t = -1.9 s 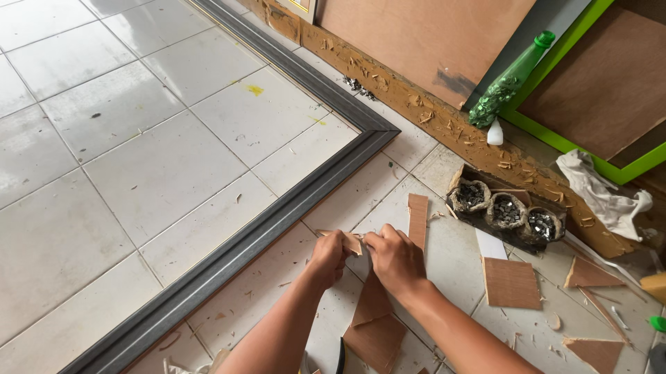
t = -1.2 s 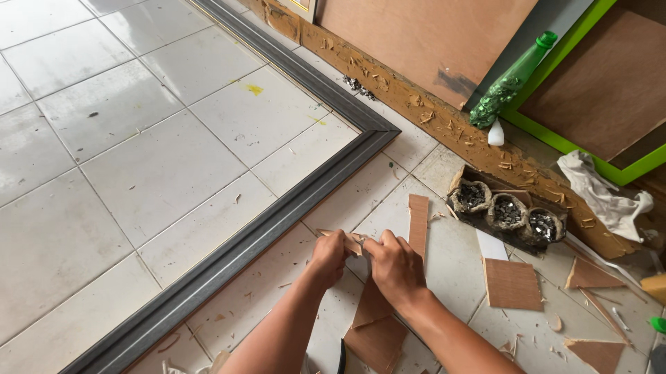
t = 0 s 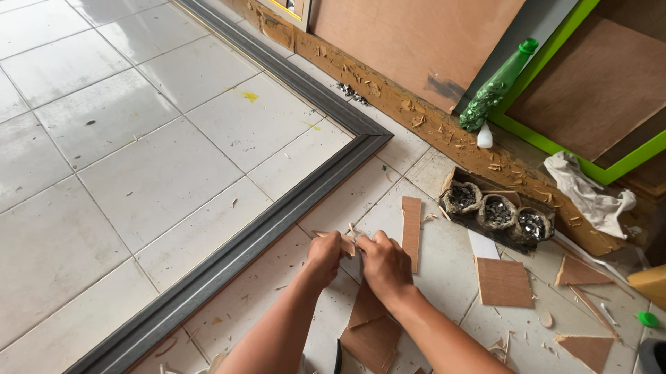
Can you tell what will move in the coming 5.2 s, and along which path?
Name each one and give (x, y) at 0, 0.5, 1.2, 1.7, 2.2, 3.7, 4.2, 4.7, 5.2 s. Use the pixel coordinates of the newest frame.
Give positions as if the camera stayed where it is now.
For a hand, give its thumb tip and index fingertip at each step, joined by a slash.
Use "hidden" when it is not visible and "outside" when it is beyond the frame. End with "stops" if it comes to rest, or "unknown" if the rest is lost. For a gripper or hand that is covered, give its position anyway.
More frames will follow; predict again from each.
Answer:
small plywood triangle: (347, 246) (347, 244) (347, 271) (335, 267) (339, 264) (340, 264) (339, 263) (345, 265) (340, 262)
thin metal blade: (357, 249) (360, 249) (354, 255) (349, 264) (358, 279) stops
left hand: (338, 239)/(342, 253) (339, 237)/(343, 253) (350, 260)/(329, 279) (326, 273)/(322, 282) (324, 271)/(333, 279) (326, 270)/(337, 278) (328, 272)/(335, 278) (334, 267)/(348, 279) (326, 269)/(334, 280)
right hand: (365, 252)/(358, 250) (367, 249)/(362, 248) (359, 268)/(369, 268) (354, 276)/(357, 282) (368, 281)/(359, 275) (371, 281)/(362, 278) (366, 279)/(357, 277) (365, 270)/(361, 274) (364, 278)/(359, 276)

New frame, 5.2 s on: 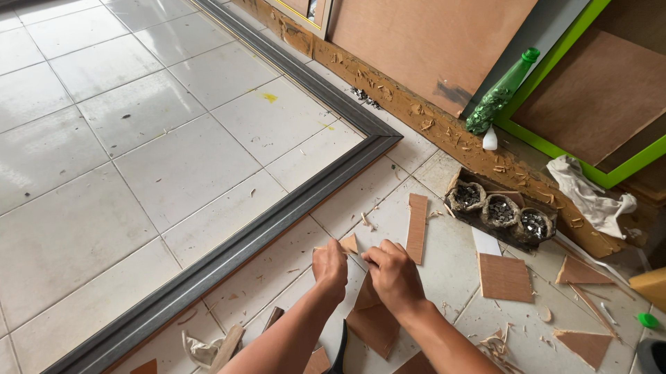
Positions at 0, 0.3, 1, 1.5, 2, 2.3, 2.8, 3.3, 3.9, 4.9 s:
thin metal blade: (360, 260) (362, 260) (359, 258) (362, 258) (365, 257) (361, 253) (360, 251) (366, 247) (360, 240) (359, 241)
left hand: (335, 250)/(341, 260) (332, 248)/(335, 257) (338, 247)/(349, 259) (338, 249)/(339, 255) (336, 248)/(339, 256) (338, 243)/(346, 253) (342, 241)/(346, 254) (340, 233)/(341, 247) (339, 231)/(338, 243) (341, 227)/(335, 244)
right hand: (369, 261)/(364, 258) (370, 260)/(368, 260) (368, 258)/(364, 258) (368, 253)/(367, 257) (371, 258)/(369, 257) (365, 250)/(363, 250) (364, 247)/(363, 251) (374, 248)/(371, 251) (366, 243)/(365, 242) (358, 237)/(357, 242)

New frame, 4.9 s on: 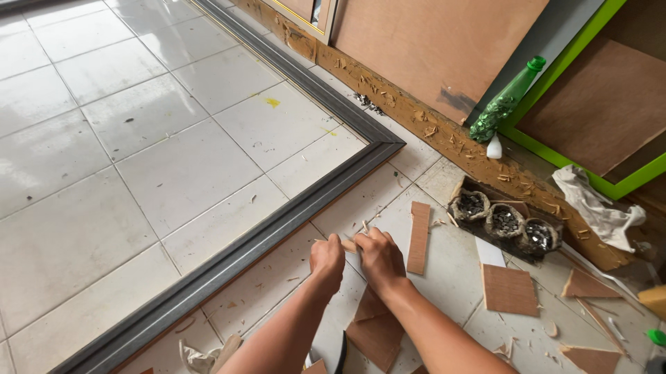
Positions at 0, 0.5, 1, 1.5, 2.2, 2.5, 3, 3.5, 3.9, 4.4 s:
small plywood triangle: (348, 245) (347, 244) (343, 250) (273, 282) (195, 326) (360, 261) (406, 273) (442, 275) (424, 284) (348, 272)
thin metal blade: (360, 249) (360, 250) (380, 246) stops
small plywood triangle: (587, 287) (587, 287) (587, 287) (587, 287) (587, 287) (587, 287) (587, 287) (599, 278) (559, 278) (418, 261)
left hand: (342, 237)/(336, 253) (341, 239)/(339, 254) (334, 253)/(324, 267) (263, 288)/(275, 291) (207, 329)/(201, 335) (366, 268)/(349, 249) (398, 261)/(398, 258) (429, 266)/(435, 268) (410, 266)/(427, 268) (362, 228)/(364, 254)
right hand: (360, 246)/(358, 251) (362, 244)/(359, 246) (386, 221)/(387, 243) (289, 255)/(296, 261) (236, 310)/(266, 345) (438, 276)/(436, 283) (510, 291)/(504, 304) (569, 287)/(576, 289) (559, 305)/(579, 297) (443, 280)/(444, 275)

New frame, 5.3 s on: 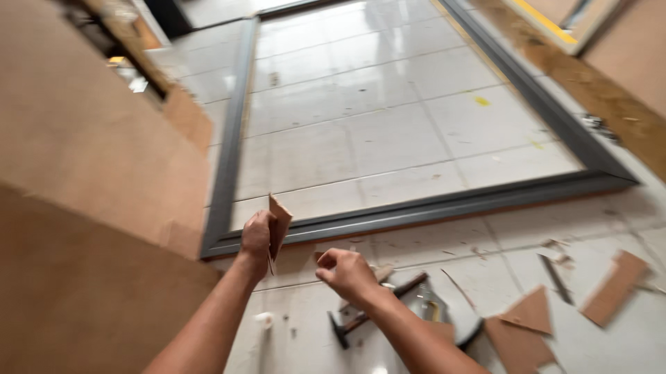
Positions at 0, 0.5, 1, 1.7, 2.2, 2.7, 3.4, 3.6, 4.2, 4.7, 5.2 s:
small plywood triangle: (278, 223) (262, 215) (440, 231) (465, 239) (456, 250) stops
small plywood triangle: (278, 235) (262, 226) (436, 274) (481, 289) stops
small white glue bottle: (264, 324) (284, 281) (539, 198) (492, 242) stops
left hand: (275, 217)/(275, 224) (259, 208)/(258, 219) (446, 227)/(444, 236) (485, 248)/(458, 236) (348, 250)/(346, 251) (266, 348)/(264, 323) (330, 314)/(316, 299) (338, 311)/(330, 301) (327, 308)/(334, 309) (308, 305)/(307, 299) (291, 258)/(309, 254)
right hand: (320, 273)/(320, 265) (279, 292)/(282, 289) (528, 203)/(530, 206) (502, 245)/(495, 239) (524, 196)/(512, 189) (292, 337)/(264, 313) (320, 288)/(323, 281) (331, 279)/(329, 279) (341, 286)/(330, 294) (338, 312)/(347, 306) (307, 267)/(300, 269)

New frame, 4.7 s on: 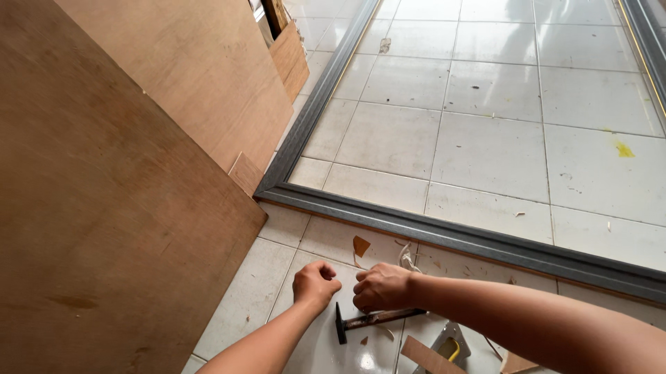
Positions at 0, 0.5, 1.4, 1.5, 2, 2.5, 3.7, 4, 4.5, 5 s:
small white glue bottle: (554, 313) (554, 313) (554, 313) (554, 313) (554, 313) (554, 313) (554, 313) (554, 313) (616, 313) outside
hammer with dark wooden handle: (379, 318) (379, 318) (379, 318) (379, 318) (366, 354) (394, 297) outside outside outside outside
left hand: (333, 285)/(334, 279) (334, 233)/(352, 236) (400, 147)/(386, 168) (459, 116)/(444, 136) (349, 277)/(358, 284) (364, 236)/(352, 258) outside (648, 246)/(623, 236) (633, 246)/(612, 238) outside
right hand: (359, 307)/(370, 306) (347, 252)/(339, 251) outside/(409, 332) (381, 361)/(398, 334) (374, 311)/(376, 301) (369, 245)/(369, 242) outside outside (628, 305)/(621, 299) outside

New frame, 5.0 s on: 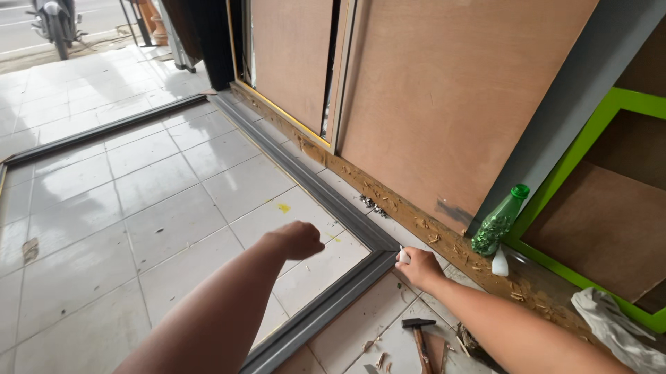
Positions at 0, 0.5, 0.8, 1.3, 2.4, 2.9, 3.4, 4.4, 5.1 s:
small white glue bottle: (404, 257) (423, 237) (413, 248) (412, 250) (420, 251) (415, 258) (414, 257) (417, 255) (421, 255)
left hand: (323, 246)/(316, 247) (348, 262)/(336, 260) (361, 267)/(350, 268) (363, 268)/(344, 277) (369, 259)/(357, 265) stops
right hand: (397, 264)/(398, 260) (419, 248)/(422, 244) (406, 257)/(409, 256) (406, 255)/(412, 256) (413, 254)/(414, 253) (407, 262)/(410, 262) (408, 262)/(412, 265) (409, 262)/(417, 267) (414, 261)/(420, 264)

